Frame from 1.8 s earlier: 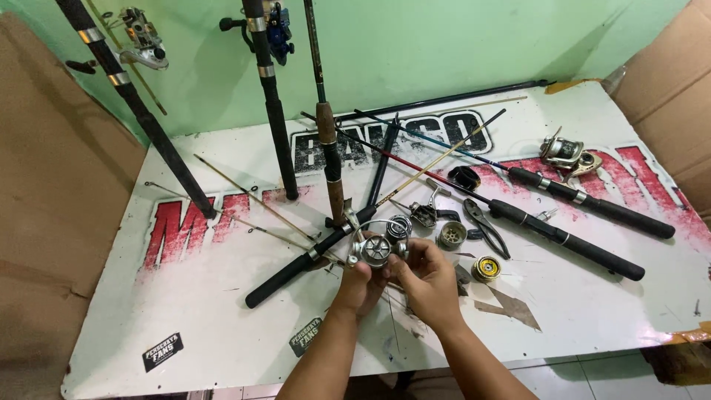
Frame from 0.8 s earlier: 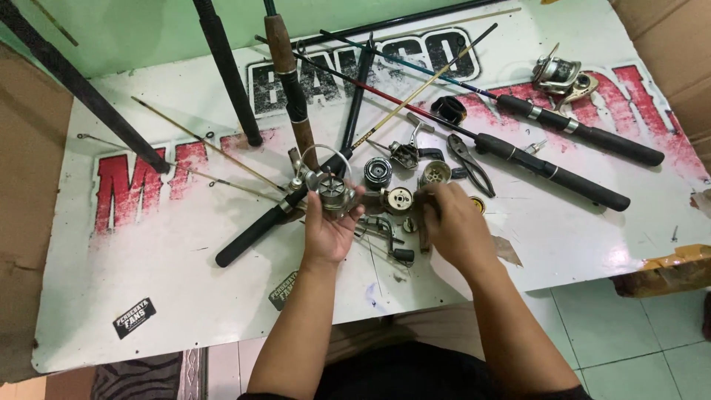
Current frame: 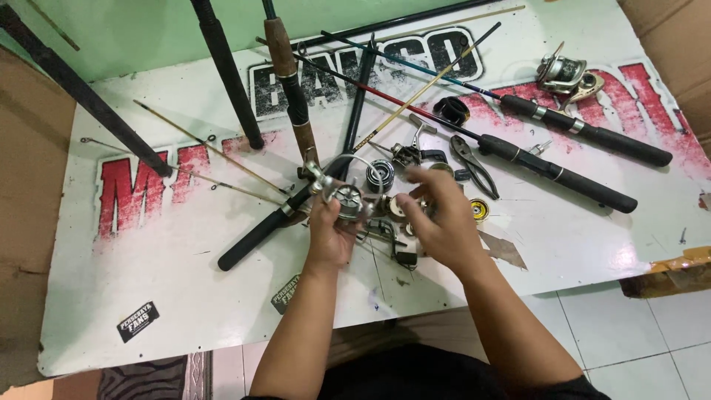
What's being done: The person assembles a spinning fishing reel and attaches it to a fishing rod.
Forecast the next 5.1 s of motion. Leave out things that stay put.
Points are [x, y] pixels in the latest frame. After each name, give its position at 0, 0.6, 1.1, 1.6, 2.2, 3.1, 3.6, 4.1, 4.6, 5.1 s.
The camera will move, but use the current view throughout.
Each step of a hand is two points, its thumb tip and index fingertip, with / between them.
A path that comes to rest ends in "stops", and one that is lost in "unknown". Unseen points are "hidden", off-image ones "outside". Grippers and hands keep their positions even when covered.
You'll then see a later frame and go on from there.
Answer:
silver spinning reel body: [345, 202] [346, 203] [345, 205] [349, 203] [348, 204] [349, 207] [349, 206] [348, 201] [331, 196] [344, 202]
black and silver reel spool: [380, 174] [382, 176] [412, 151] [371, 193] [369, 196] [368, 201] [366, 204] [357, 191] [332, 185] [351, 190]
left hand: [333, 200]/[341, 186] [331, 201]/[338, 187] [334, 204]/[338, 188] [341, 209]/[345, 178] [343, 212]/[347, 182] [337, 209]/[349, 187] [332, 208]/[350, 182] [338, 208]/[347, 181] [313, 199]/[330, 180] [332, 207]/[340, 176]
right hand: [400, 200]/[409, 173] [384, 188]/[381, 162] [427, 142]/[424, 122] [361, 216]/[361, 173] [357, 221]/[359, 177] [366, 228]/[361, 182] [370, 230]/[360, 187] [437, 173]/[447, 142] [450, 182]/[451, 171] [426, 235]/[415, 223]

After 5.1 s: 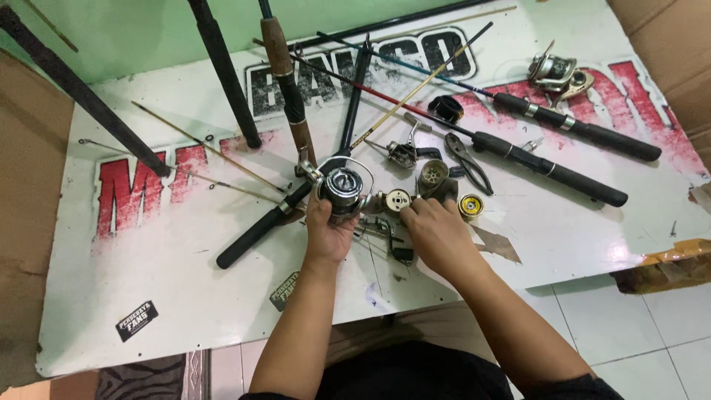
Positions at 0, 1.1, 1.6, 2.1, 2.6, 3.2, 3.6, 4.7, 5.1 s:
silver spinning reel body: [337, 198] [350, 199] [347, 199] [345, 199] [344, 201] [348, 200] stops
black and silver reel spool: [343, 187] [364, 191] [362, 192] [361, 193] [359, 196] [364, 194] [369, 201] stops
small round drag knob: hidden [375, 186] [374, 175] [369, 187] [370, 184] [373, 188] [376, 200] [378, 211] [380, 208]
left hand: [324, 203]/[332, 173] [349, 205]/[342, 175] [346, 205]/[339, 175] [344, 208]/[339, 178] [343, 209]/[340, 181] [351, 211]/[337, 187] [357, 216]/[346, 190] stops
right hand: [419, 231]/[408, 218] [389, 183]/[383, 171] [386, 180]/[381, 166] [383, 186]/[381, 175] [377, 194]/[381, 185] [376, 201]/[380, 189] [392, 212]/[376, 192] [390, 223]/[378, 200] [386, 217]/[380, 196]

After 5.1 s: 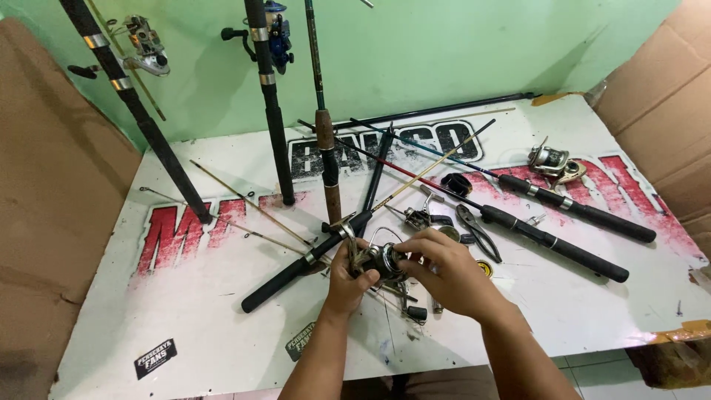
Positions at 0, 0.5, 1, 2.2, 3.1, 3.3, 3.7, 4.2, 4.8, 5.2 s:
right hand: [400, 268]/[395, 250] [397, 271]/[401, 251] [402, 269]/[397, 251] [400, 269]/[405, 249] [398, 268]/[408, 256] [402, 273]/[395, 253] [394, 273]/[395, 257] [398, 275]/[395, 250] [396, 276]/[406, 265] [393, 279]/[398, 259]

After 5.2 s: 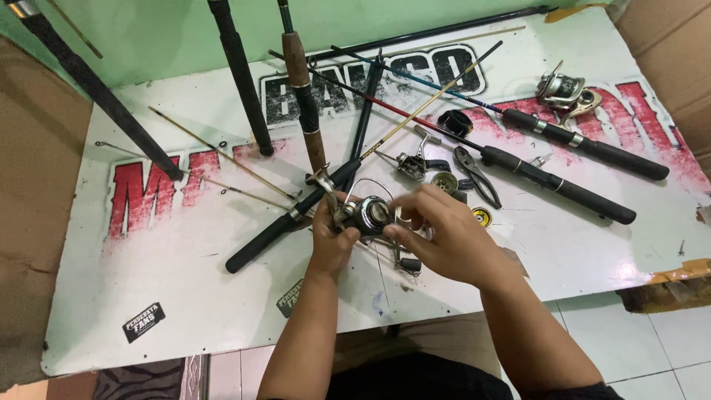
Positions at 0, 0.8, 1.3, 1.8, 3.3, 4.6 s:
small round drag knob: [379, 211] [390, 220] [390, 221] [383, 221] [391, 225] [385, 220]

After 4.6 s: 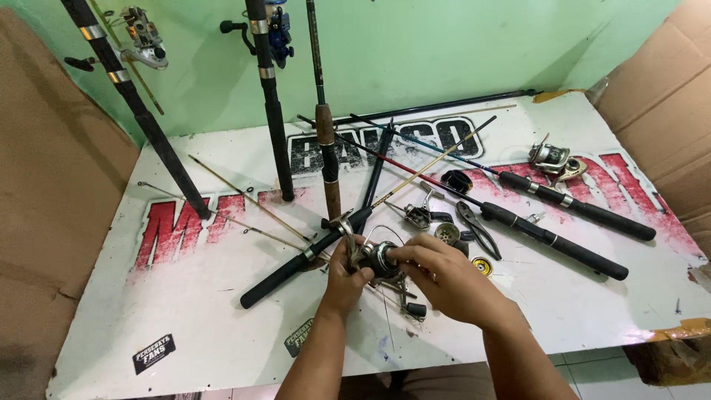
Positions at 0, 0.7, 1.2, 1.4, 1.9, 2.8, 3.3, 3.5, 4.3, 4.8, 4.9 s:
small round drag knob: [392, 257] [396, 259] [393, 257] [384, 248] [388, 258] [387, 264] [389, 264] [385, 262] [395, 260] [384, 244] [381, 239]
left hand: [371, 269]/[364, 243] [374, 273]/[369, 245] [373, 272]/[368, 241] [363, 268]/[352, 230] [366, 274]/[362, 229] [364, 273]/[366, 236] [369, 273]/[367, 235] [365, 271]/[364, 234] [375, 277]/[364, 234] [353, 265]/[361, 235] [358, 268]/[370, 242]
right hand: [401, 271]/[391, 255] [398, 266]/[399, 255] [396, 262]/[397, 253] [393, 264]/[385, 250] [390, 263]/[392, 255] [393, 274]/[386, 260] [392, 271]/[391, 261] [391, 274]/[385, 260] [397, 259]/[401, 256] [383, 269]/[391, 234] [386, 263]/[392, 228]

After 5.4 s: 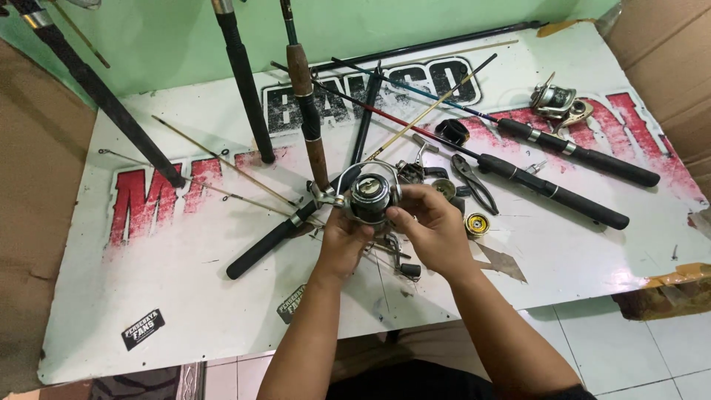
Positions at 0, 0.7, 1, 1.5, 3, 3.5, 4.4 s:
silver spinning reel body: [364, 206] [367, 207] [356, 202] [364, 209] [374, 201] [357, 202] [403, 206]
black and silver reel spool: [370, 194] [374, 195] [361, 191] [373, 200] [386, 192] [362, 189] [412, 192]
small round drag knob: [370, 187] [374, 188] [360, 183] [373, 196] [387, 184] [362, 181] [415, 183]
left hand: [370, 226]/[360, 191] [376, 221]/[360, 186] [367, 218]/[361, 201] [374, 224]/[363, 193] [378, 221]/[368, 197] [359, 218]/[360, 193] [378, 220]/[384, 198]
right hand: [392, 213]/[395, 194] [387, 226]/[396, 199] [386, 232]/[389, 220] [392, 218]/[399, 189] [397, 226]/[401, 221] [429, 209]/[434, 190] [396, 221]/[405, 190]

